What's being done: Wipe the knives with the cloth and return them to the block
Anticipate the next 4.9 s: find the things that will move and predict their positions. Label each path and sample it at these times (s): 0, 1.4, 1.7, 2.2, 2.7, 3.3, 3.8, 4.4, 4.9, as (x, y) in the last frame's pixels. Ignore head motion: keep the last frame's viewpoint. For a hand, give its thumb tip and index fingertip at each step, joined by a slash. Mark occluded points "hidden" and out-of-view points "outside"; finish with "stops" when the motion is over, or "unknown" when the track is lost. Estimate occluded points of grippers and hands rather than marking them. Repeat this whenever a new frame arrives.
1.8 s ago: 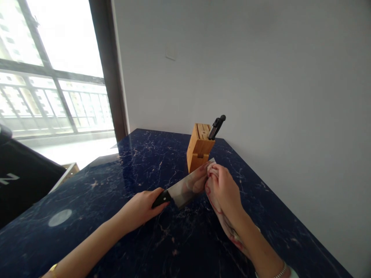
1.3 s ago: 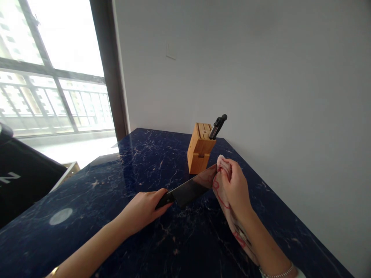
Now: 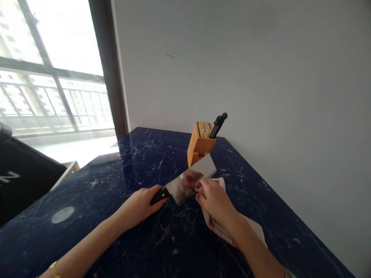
steel cleaver with black handle: (185, 185) (186, 182) (187, 185) (188, 184) (184, 183) (191, 173) (191, 174) (188, 178) (191, 175)
pale cloth with red pattern: (221, 220) (233, 217) (226, 218) (224, 216) (226, 216) (220, 214) stops
right hand: (202, 192)/(197, 188) (199, 194)/(194, 194) (206, 180)/(202, 176) (218, 171)/(220, 167) (192, 181)/(189, 175) (180, 189)/(175, 186) (178, 191)/(174, 192) (187, 182)/(182, 182) (185, 185)/(180, 185)

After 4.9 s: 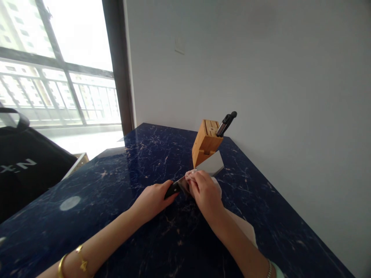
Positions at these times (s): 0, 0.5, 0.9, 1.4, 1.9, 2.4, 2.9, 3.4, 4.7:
steel cleaver with black handle: (197, 171) (198, 171) (198, 171) (198, 172) (193, 175) (193, 176) (192, 163) (173, 154) (194, 153)
left hand: (176, 194)/(171, 193) (176, 194)/(172, 193) (176, 194)/(172, 193) (176, 194)/(172, 193) (174, 193)/(170, 193) (174, 193)/(170, 192) (176, 186)/(174, 186) (172, 177)/(171, 176) (181, 192)/(180, 185)
right hand: (191, 181)/(186, 180) (189, 182)/(184, 182) (185, 185)/(181, 186) (185, 187)/(181, 189) (190, 193)/(185, 198) (193, 192)/(189, 195) (198, 181)/(193, 177) (197, 180)/(191, 173) (189, 187)/(179, 181)

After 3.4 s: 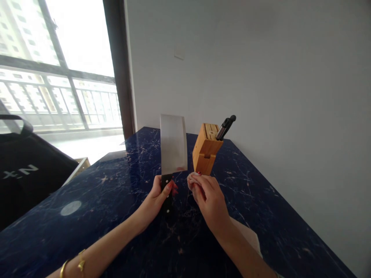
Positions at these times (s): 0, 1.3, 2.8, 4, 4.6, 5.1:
steel cleaver with black handle: (173, 158) (193, 157) (195, 159) stops
pale cloth with red pattern: (230, 220) (225, 222) (221, 223) (224, 223) (221, 224) (220, 224)
left hand: (172, 183)/(171, 181) (181, 198)/(180, 191) stops
right hand: (197, 185)/(191, 177) (188, 193)/(179, 187) stops

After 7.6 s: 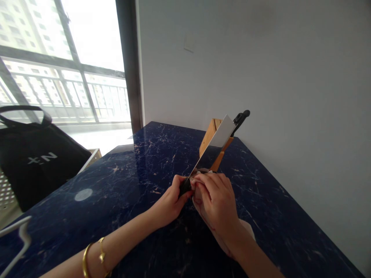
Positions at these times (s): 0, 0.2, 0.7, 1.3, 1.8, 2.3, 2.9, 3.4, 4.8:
steel cleaver with black handle: (207, 157) (207, 157) (207, 157) (208, 157) (205, 157) (209, 157) (202, 157) (201, 158) (204, 170)
pale cloth with red pattern: (213, 225) (213, 225) (212, 224) (213, 224) (212, 224) (213, 225) (212, 220) (210, 221) (221, 218)
left hand: (190, 192)/(191, 187) (190, 193)/(191, 186) (191, 192)/(192, 186) (191, 192)/(192, 185) (190, 192)/(190, 185) (191, 192)/(190, 186) (188, 188)/(186, 187) (187, 185)/(183, 187) (182, 187)/(180, 178)
right hand: (200, 183)/(194, 179) (200, 183)/(194, 178) (199, 182)/(194, 177) (198, 183)/(193, 177) (200, 183)/(194, 178) (199, 184)/(194, 178) (204, 182)/(200, 181) (205, 184)/(200, 182) (223, 175)/(223, 174)

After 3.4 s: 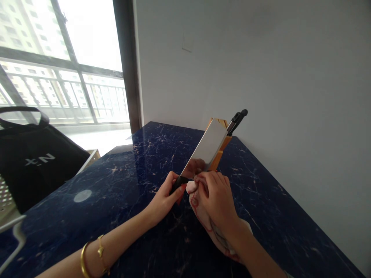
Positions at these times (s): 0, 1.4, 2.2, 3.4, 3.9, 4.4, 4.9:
steel cleaver with black handle: (199, 158) (203, 169) (196, 161) (193, 165) (197, 173) (196, 175) (193, 171)
pale cloth with red pattern: (209, 220) (220, 217) (219, 213) (225, 212) (220, 217) (223, 216) (215, 220)
left hand: (186, 185)/(182, 187) (181, 187)/(178, 178) (179, 181)/(175, 171) (185, 192)/(178, 186) (184, 196)/(177, 191) (181, 194)/(177, 189) (182, 191)/(174, 188)
right hand: (203, 183)/(198, 181) (221, 174)/(221, 174) (220, 174)/(220, 171) (230, 170)/(230, 165) (213, 176)/(211, 172) (219, 173)/(219, 170) (200, 184)/(196, 173)

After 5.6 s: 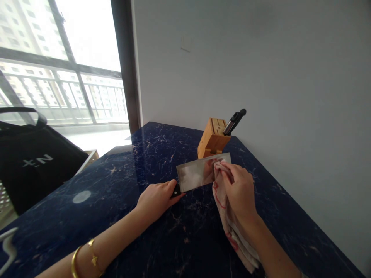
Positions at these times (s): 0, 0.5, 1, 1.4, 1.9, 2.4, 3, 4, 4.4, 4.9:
steel cleaver with black handle: (195, 175) (195, 180) (194, 180) (193, 181) (190, 177) stops
pale cloth with red pattern: (227, 215) (228, 217) (223, 219) (225, 221) (223, 212) (225, 220) (224, 221) (237, 198) (238, 201) (242, 204)
right hand: (224, 171)/(221, 165) (220, 168)/(217, 162) (210, 178)/(205, 164) (214, 180)/(207, 166) (212, 173)/(204, 160) (210, 174)/(207, 169) (210, 185)/(204, 172) (210, 180)/(203, 177) (203, 179)/(197, 174) (208, 179)/(206, 179)

